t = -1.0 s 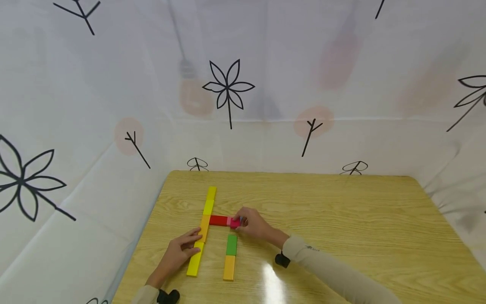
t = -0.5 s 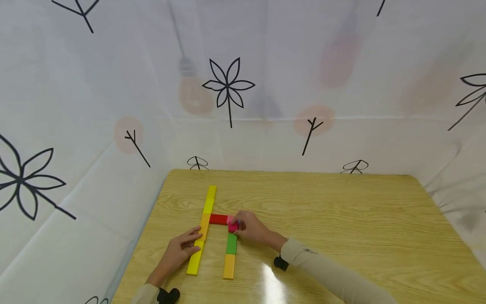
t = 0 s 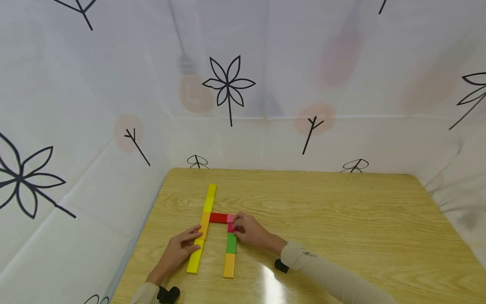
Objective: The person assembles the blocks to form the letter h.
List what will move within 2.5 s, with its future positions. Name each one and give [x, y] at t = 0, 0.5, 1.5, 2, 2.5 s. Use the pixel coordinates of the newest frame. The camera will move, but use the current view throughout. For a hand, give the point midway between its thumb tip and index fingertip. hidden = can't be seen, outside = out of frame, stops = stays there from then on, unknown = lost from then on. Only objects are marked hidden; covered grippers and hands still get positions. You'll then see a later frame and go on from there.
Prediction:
right hand: [238, 234] [233, 244] [238, 248] stops

